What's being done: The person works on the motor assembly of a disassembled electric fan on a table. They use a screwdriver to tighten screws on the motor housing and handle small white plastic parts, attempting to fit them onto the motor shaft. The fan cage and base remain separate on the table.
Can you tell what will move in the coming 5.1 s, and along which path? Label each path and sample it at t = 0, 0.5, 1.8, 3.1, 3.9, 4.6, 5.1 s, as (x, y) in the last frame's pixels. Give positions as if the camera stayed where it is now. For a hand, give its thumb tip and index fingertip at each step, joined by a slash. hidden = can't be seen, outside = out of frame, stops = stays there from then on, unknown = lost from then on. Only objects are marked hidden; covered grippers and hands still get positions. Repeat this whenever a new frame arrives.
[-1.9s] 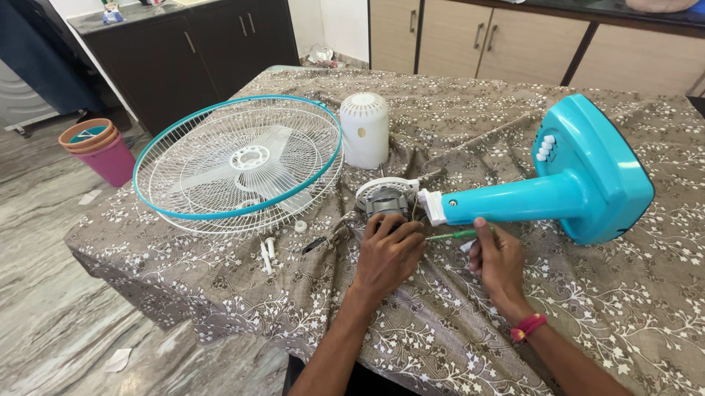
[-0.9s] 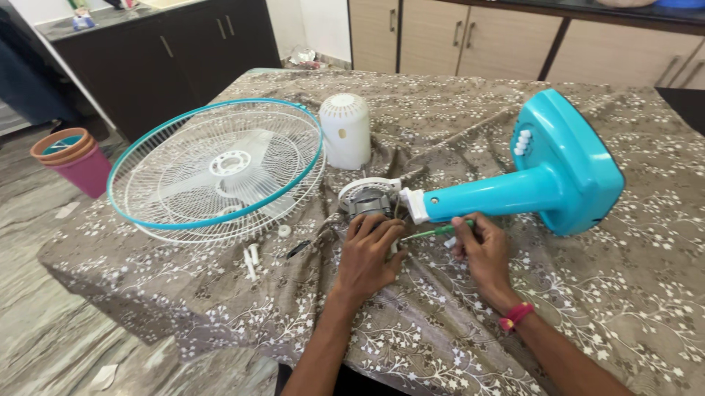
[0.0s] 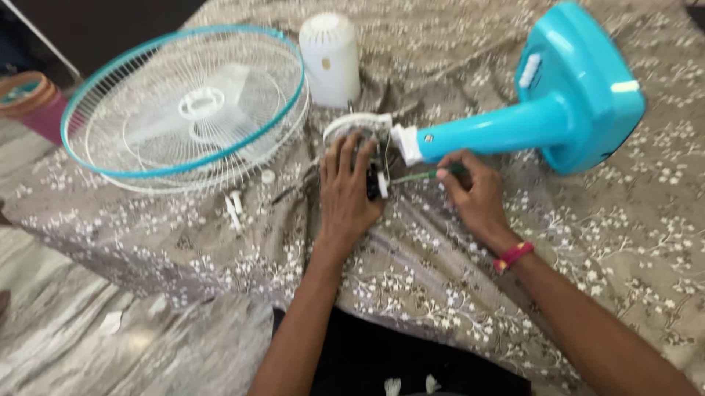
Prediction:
green screwdriver: (430, 175) (433, 164) (419, 191) (415, 187) (411, 188) stops
grey fan motor assembly: (359, 148) (364, 142) (359, 168) (354, 164) stops
left hand: (380, 195)/(370, 140) (378, 187)/(356, 125) (396, 204)/(333, 167) (380, 202)/(346, 195) (380, 202)/(336, 185) stops
right hand: (440, 174)/(442, 170) (446, 160)/(447, 159) (424, 194)/(428, 186) (422, 191)/(421, 177) (424, 191)/(422, 180) stops

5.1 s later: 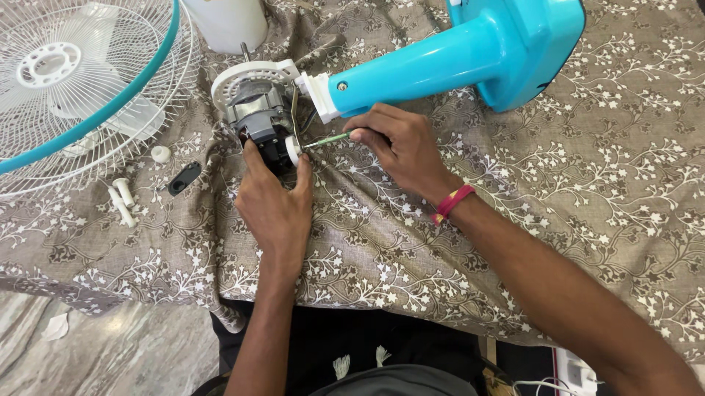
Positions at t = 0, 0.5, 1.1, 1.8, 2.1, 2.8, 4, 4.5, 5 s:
right hand: (352, 136)/(351, 130) (345, 132)/(352, 137) (341, 141)/(348, 132) (340, 144)/(340, 127) (338, 142)/(344, 133) (334, 148)/(349, 143) (340, 146)/(344, 133) (340, 147)/(344, 131) (343, 140)/(343, 124)

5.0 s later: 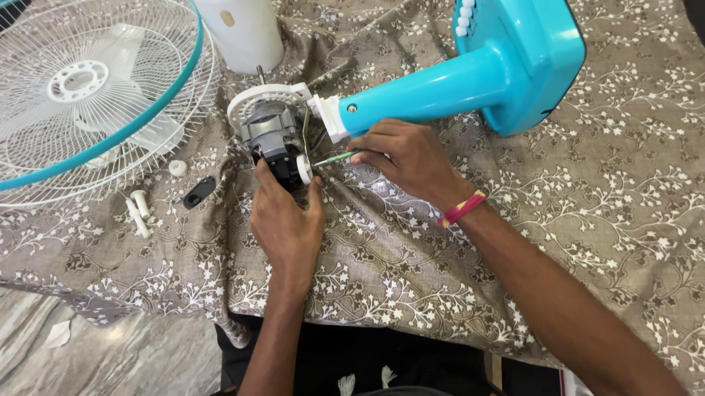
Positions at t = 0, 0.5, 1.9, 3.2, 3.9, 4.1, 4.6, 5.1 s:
green screwdriver: (345, 156) (344, 157) (347, 162) (340, 164) (381, 147) (386, 139) (403, 128) (429, 150)
turquoise fan base and stand: (490, 70) (490, 70) (490, 70) (490, 70) (490, 71) (490, 69) (496, 56) (496, 60)
grey fan motor assembly: (272, 133) (271, 136) (270, 138) (270, 137) (269, 135) (271, 134) (289, 131) (289, 132)
left hand: (316, 186)/(264, 166) (316, 186)/(262, 165) (308, 189)/(260, 165) (308, 192)/(258, 165) (300, 191)/(248, 162) (295, 191)/(259, 162) (307, 200)/(282, 161) (299, 193)/(269, 165)
right hand: (352, 162)/(352, 147) (351, 161)/(355, 147) (346, 169)/(353, 154) (346, 164)/(357, 162) (391, 135)/(374, 94) (391, 133)/(379, 88) (409, 125)/(394, 78) (423, 151)/(424, 142)

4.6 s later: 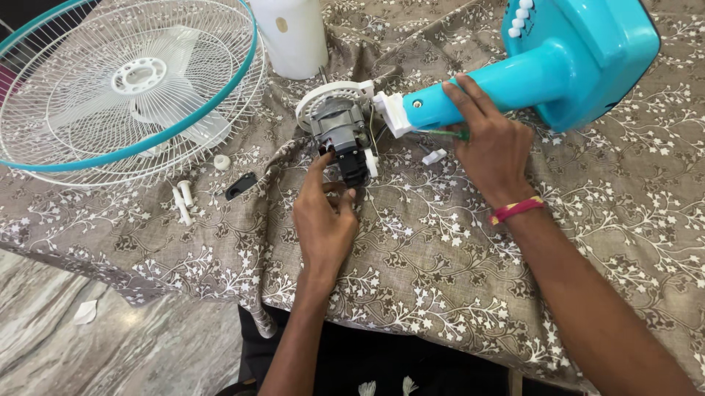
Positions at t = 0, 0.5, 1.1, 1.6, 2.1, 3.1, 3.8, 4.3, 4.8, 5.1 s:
green screwdriver: (449, 133) (472, 157) hidden hidden hidden hidden hidden hidden hidden hidden
thin white plastic pin: (182, 206) (182, 206) (182, 206) (182, 206) (182, 206) (182, 206) (184, 200) (198, 177) hidden hidden
left hand: (349, 198)/(328, 159) (342, 190)/(315, 161) (340, 190)/(314, 159) (340, 191)/(318, 161) (347, 192)/(333, 168) (340, 182)/(332, 167) (210, 197)/(184, 199) (201, 186)/(195, 179) (212, 201)/(209, 184) (220, 210)/(209, 185)
right hand: (454, 132)/(446, 84) (466, 158)/(468, 149) (435, 174)/(443, 147) (424, 178)/(430, 163) (420, 186)/(423, 166) (417, 189)/(424, 166) (415, 161)/(425, 158) stops

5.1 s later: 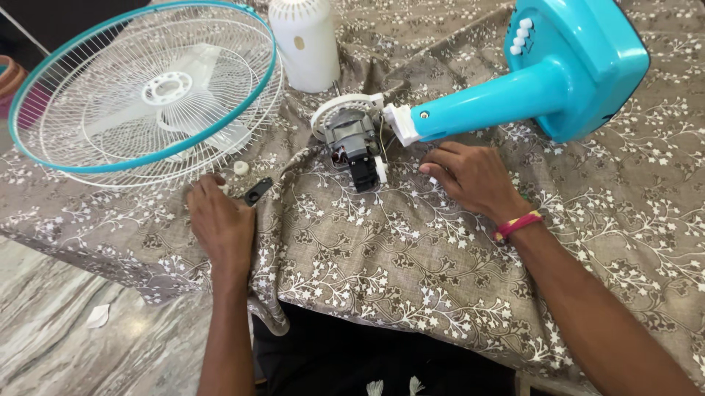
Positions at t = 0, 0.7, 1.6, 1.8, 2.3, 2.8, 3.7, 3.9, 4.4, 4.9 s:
small white plastic gear: (240, 167) (240, 167) (240, 167) (240, 167) (243, 166) (352, 160) (397, 167) (399, 169) (400, 170) (392, 214)
white plastic knob with flared head: hidden hidden (229, 184) (228, 190) (266, 181) (310, 171) (339, 168) (337, 164) (339, 166) (321, 166)
thin white plastic pin: hidden hidden hidden hidden hidden (315, 180) (325, 170) (328, 167) (314, 164) (303, 159)
left hand: (232, 209)/(223, 186) (216, 198)/(221, 178) (237, 184)/(235, 179) (236, 179)/(223, 167) (237, 183)/(240, 167) (348, 174)/(343, 165) (343, 183)/(339, 160) (339, 171)/(345, 155) (322, 146)/(332, 169) (310, 150)/(310, 165)
right hand: (422, 167)/(431, 165) (424, 169)/(432, 165) (424, 160)/(430, 156) (405, 174)/(412, 167) (376, 188)/(368, 160) (386, 186)/(391, 151) (399, 182)/(395, 155) (397, 182)/(398, 157) (398, 183)/(401, 158) (392, 231)/(402, 214)

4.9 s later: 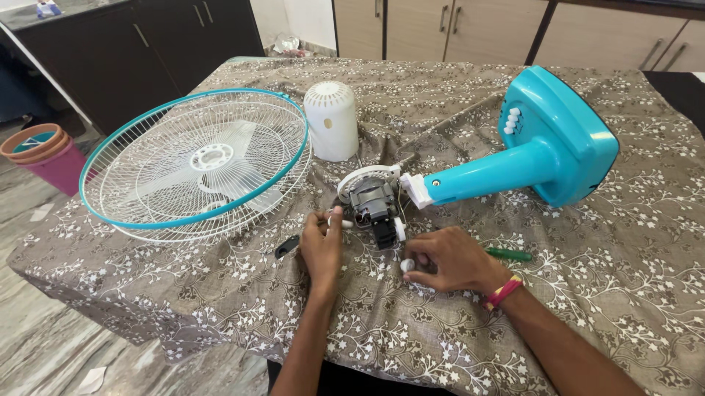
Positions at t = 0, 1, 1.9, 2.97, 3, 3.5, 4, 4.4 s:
turquoise fan base and stand: (540, 153) (540, 153) (540, 153) (540, 153) (540, 153) (540, 153) (538, 152) (516, 134)
white plastic knob with flared head: (345, 223) (331, 215) (347, 235) (339, 205) (348, 208) (368, 213) (332, 205) (335, 208)
left hand: (336, 210)/(335, 223) (329, 222)/(317, 223) (305, 214)/(325, 205) (337, 217)/(332, 217) (342, 218)/(337, 216) (361, 220)/(358, 216) (328, 211)/(345, 216) (327, 210)/(349, 213)
right hand: (407, 279)/(415, 265) (408, 275)/(409, 259) (413, 232)/(416, 236) (415, 227)/(415, 214) (414, 228)/(415, 210) (401, 240)/(412, 208) (467, 193)/(484, 197) (470, 172)/(483, 165)

